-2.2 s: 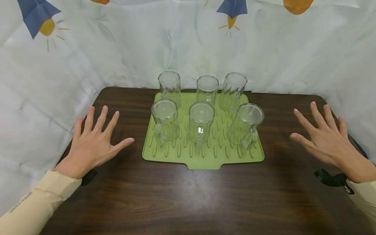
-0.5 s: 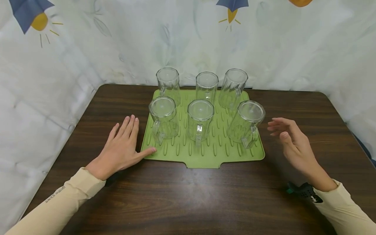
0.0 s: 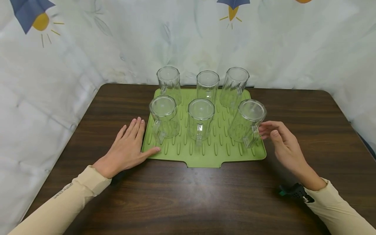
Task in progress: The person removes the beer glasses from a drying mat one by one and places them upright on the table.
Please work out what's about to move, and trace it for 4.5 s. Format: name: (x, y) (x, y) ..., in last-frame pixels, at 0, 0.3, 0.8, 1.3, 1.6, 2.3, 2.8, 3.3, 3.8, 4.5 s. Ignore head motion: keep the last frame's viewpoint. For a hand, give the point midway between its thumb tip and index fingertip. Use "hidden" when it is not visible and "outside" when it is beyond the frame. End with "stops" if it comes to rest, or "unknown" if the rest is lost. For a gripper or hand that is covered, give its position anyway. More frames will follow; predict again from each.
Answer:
clear glass beer mug: (246, 121) (246, 121) (246, 121) (246, 122) (246, 122) (246, 122) (246, 121) (248, 119) (253, 112) (254, 104)
right hand: (262, 128) (260, 130) (253, 137) (250, 142) (248, 144) (249, 143) (250, 142) (252, 139) (259, 133) (260, 127)

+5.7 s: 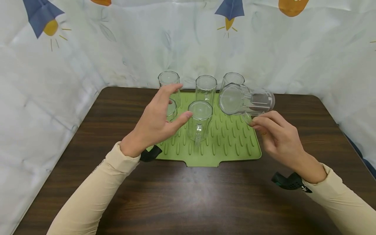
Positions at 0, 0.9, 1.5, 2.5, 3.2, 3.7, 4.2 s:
clear glass beer mug: (246, 101) (241, 105) (240, 106) (239, 107) (239, 104) (235, 100) (233, 100)
left hand: (180, 99) (205, 107) (214, 109) (218, 113) (217, 110) (213, 106) (212, 106)
right hand: (250, 126) (239, 132) (237, 134) (235, 135) (238, 129) (262, 113) (256, 114)

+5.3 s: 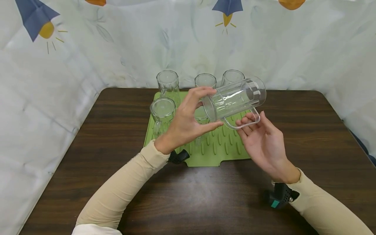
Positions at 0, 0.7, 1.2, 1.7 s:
clear glass beer mug: (234, 99) (239, 100) (242, 97) (253, 92)
left hand: (214, 108) (215, 110) (211, 107) (193, 100)
right hand: (254, 115) (258, 117) (263, 116) (272, 112)

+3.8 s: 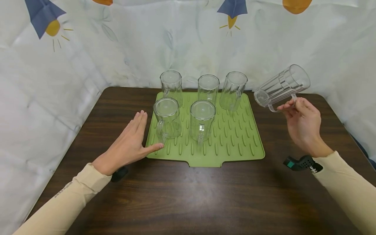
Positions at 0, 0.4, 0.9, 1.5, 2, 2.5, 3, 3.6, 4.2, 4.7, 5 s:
clear glass beer mug: (281, 87) (280, 89) (277, 91) (272, 93) (269, 92) stops
left hand: (147, 129) (151, 134) (152, 139) (152, 141) unknown
right hand: (292, 100) (288, 98) (282, 99) (276, 99) (271, 97) (269, 96) (284, 93) (276, 97) (251, 113) (235, 123) (229, 127)

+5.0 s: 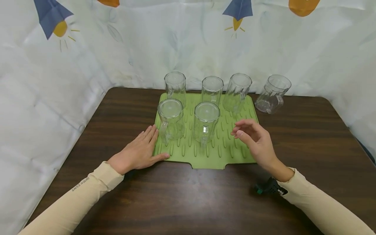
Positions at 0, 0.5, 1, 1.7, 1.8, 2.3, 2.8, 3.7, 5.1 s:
clear glass beer mug: (206, 123) (206, 123) (206, 123) (206, 123) (206, 123) (206, 123) (206, 122) (208, 121) (218, 118)
right hand: (233, 129) (222, 133) (214, 137) (205, 139) (204, 139) (198, 142) (196, 143) (199, 142) (218, 139)

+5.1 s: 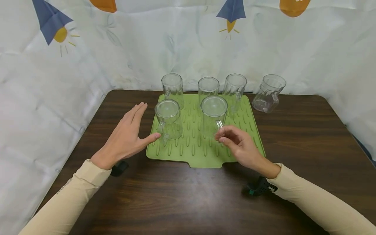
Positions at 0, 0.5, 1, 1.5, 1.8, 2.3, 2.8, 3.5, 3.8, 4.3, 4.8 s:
clear glass beer mug: (213, 117) (219, 114) (224, 113) (226, 114) (226, 116) (226, 119) (226, 123) (227, 126) (228, 126) (228, 126) (227, 123)
left hand: (146, 120) (153, 117) (170, 118) (186, 122) (195, 123) (204, 123) (211, 125) (214, 128) (215, 131) (215, 131) (212, 129)
right hand: (214, 138) (222, 137) (227, 136) (229, 136) (231, 139) (231, 142) (233, 146) (232, 149) (231, 150) (232, 149) (227, 144)

